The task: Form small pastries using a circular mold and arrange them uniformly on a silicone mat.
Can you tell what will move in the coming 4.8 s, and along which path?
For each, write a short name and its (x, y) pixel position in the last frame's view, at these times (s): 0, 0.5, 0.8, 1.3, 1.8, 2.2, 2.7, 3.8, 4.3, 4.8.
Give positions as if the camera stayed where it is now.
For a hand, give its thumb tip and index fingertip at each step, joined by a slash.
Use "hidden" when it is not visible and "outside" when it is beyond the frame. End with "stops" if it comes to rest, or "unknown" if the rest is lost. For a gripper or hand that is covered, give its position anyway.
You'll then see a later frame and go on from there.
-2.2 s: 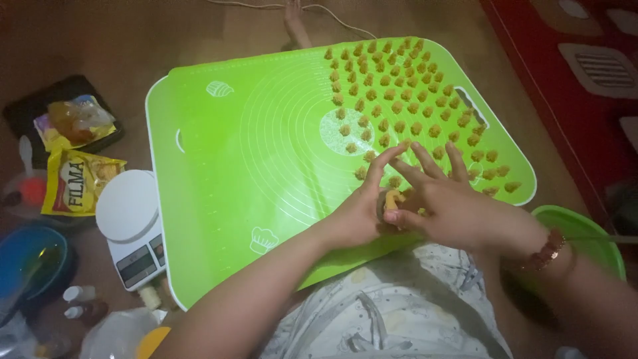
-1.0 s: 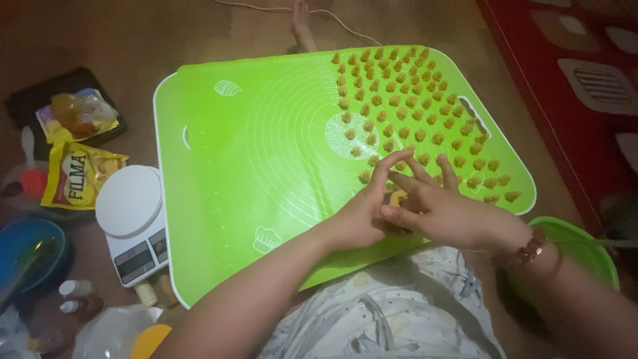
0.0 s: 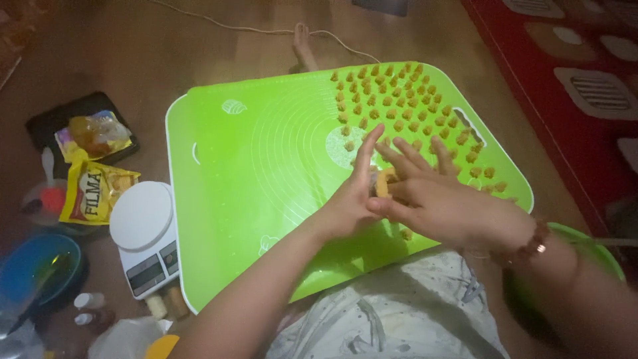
round metal mold filled with yellow dough: (383, 184) (396, 203) (400, 205) (400, 210) (400, 213) (401, 215) (317, 139) (378, 190) (385, 201) (387, 210)
left hand: (408, 209)/(384, 126) (404, 226)/(398, 150) (407, 225)/(408, 157) (411, 231)/(393, 159) (406, 236)/(395, 159) (410, 241)/(399, 157) (344, 153)/(291, 106) (394, 212)/(351, 121) (399, 218)/(363, 134) (408, 235)/(376, 142)
right hand: (367, 205)/(400, 234) (378, 217)/(415, 246) (389, 225)/(390, 213) (433, 215)/(414, 194) (432, 257)/(413, 235) (414, 261)/(411, 238) (409, 236)/(398, 220) (401, 221)/(390, 189) (402, 225)/(395, 196) (389, 233)/(384, 229)

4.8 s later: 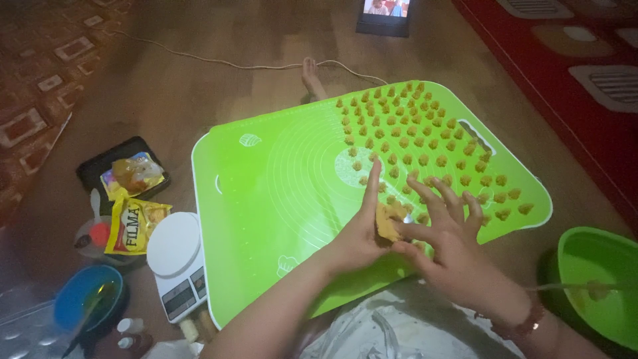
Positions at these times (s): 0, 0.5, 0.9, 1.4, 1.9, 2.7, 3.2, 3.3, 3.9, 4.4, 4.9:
round metal mold filled with yellow dough: (392, 223) (401, 226) (407, 224) (401, 227) (399, 224) (397, 222) (395, 222) (395, 222) (395, 219) (394, 216) (373, 188)
left hand: (411, 245)/(376, 161) (424, 249)/(392, 166) (423, 246)/(395, 165) (421, 248)/(394, 165) (418, 242)/(388, 167) (412, 243)/(390, 167) (416, 238)/(389, 166) (414, 241)/(390, 164) (420, 242)/(391, 161) (413, 231)/(387, 155) (389, 206)/(353, 134)
right hand: (395, 245)/(392, 242) (400, 251)/(406, 260) (418, 241)/(414, 249) (394, 245)/(401, 257) (388, 243)/(409, 268) (383, 237)/(398, 262) (381, 238)/(404, 261) (380, 238)/(400, 261) (378, 236)/(411, 263) (379, 240)/(410, 240) (358, 203)/(384, 232)

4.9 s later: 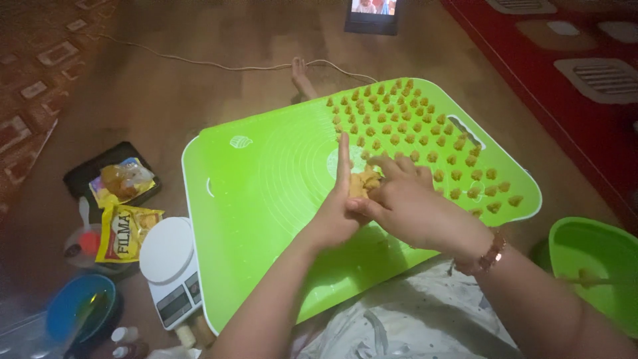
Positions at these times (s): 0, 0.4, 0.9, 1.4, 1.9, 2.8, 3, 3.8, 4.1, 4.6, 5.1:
round metal mold filled with yellow dough: (364, 187) (369, 198) (370, 205) (367, 204) (372, 207) (367, 205) (369, 203) (369, 205) (368, 205) stops
left hand: (381, 205)/(342, 135) (372, 229)/(346, 143) (388, 224)/(343, 143) (390, 217)/(343, 143) (392, 221)/(353, 148) (393, 232)/(362, 149) (391, 232)/(362, 150) (385, 234)/(357, 149) (384, 234)/(355, 149) (381, 233)/(352, 146) (380, 238)/(350, 150)
right hand: (349, 203)/(377, 232) (347, 215)/(377, 227) (372, 198)/(365, 179) (380, 211)/(371, 198) (383, 224)/(384, 224) (353, 221)/(388, 234) (349, 220)/(386, 237) (345, 221)/(384, 238) (343, 221)/(383, 238) (344, 218)/(385, 229) (344, 223)/(380, 225)

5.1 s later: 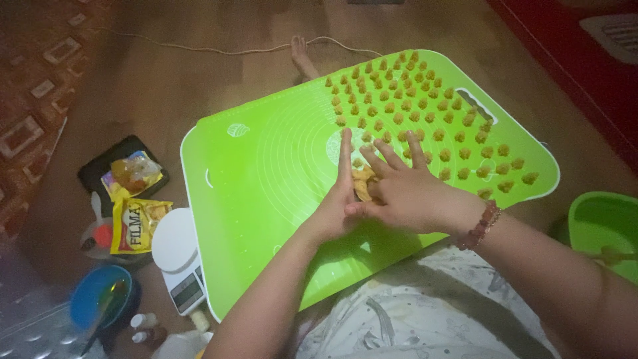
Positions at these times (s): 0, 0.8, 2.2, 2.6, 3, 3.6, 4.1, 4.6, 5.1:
round metal mold filled with yellow dough: (364, 185) (369, 188) (350, 170) (354, 181) (352, 179) (343, 172) (337, 163) stops
left hand: (381, 223)/(346, 132) (382, 219)/(348, 133) (366, 201)/(313, 130) (378, 200)/(320, 126) (371, 201)/(316, 127) (365, 186)/(297, 119) (359, 172)/(285, 115) (361, 174)/(293, 115) (355, 174)/(293, 113)
right hand: (341, 209)/(382, 209) (345, 215)/(379, 203) (348, 199)/(355, 183) (363, 185)/(347, 180) (355, 186)/(336, 162) (344, 190)/(327, 173) (437, 213)/(401, 219) (423, 215)/(386, 221) (424, 205)/(387, 213)

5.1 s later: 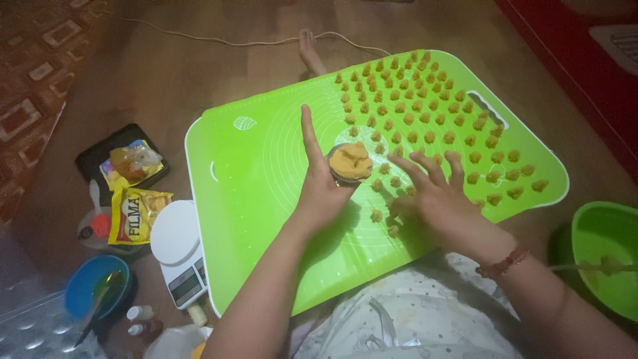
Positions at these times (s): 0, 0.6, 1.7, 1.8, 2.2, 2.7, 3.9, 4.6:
round metal mold filled with yellow dough: (349, 164) (344, 160) (362, 167) (360, 171) (364, 174) (364, 177) stops
left hand: (366, 174)/(306, 109) (364, 173)/(295, 110) (382, 180)/(320, 120) (377, 180)/(321, 122) (382, 181)/(328, 118) (379, 182)/(333, 119) (363, 199)/(343, 114) (368, 195)/(341, 110)
right hand: (432, 209)/(394, 215) (386, 182)/(380, 182) (379, 181)/(370, 172) (381, 174)/(365, 167) (368, 187)/(370, 185) (348, 180)/(375, 198) (341, 176)/(350, 145) (333, 181)/(363, 190)

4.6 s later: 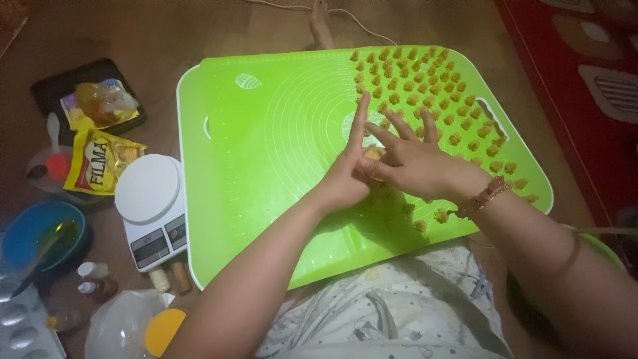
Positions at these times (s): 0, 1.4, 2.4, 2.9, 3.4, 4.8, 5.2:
round metal mold filled with yellow dough: (374, 163) (361, 132) (363, 131) (371, 145) (372, 149) (368, 142) (367, 140)
left hand: (378, 182)/(371, 86) (376, 149)/(323, 77) (377, 152)/(322, 72) (384, 167)/(344, 84) (378, 171)/(352, 93) (380, 166)/(353, 81) (383, 162)/(354, 78)
right hand: (348, 160)/(369, 176) (354, 122)/(376, 114) (399, 143)/(385, 123) (372, 163)/(370, 157) (357, 156)/(378, 172) (344, 150)/(372, 166) (345, 149)/(375, 166)

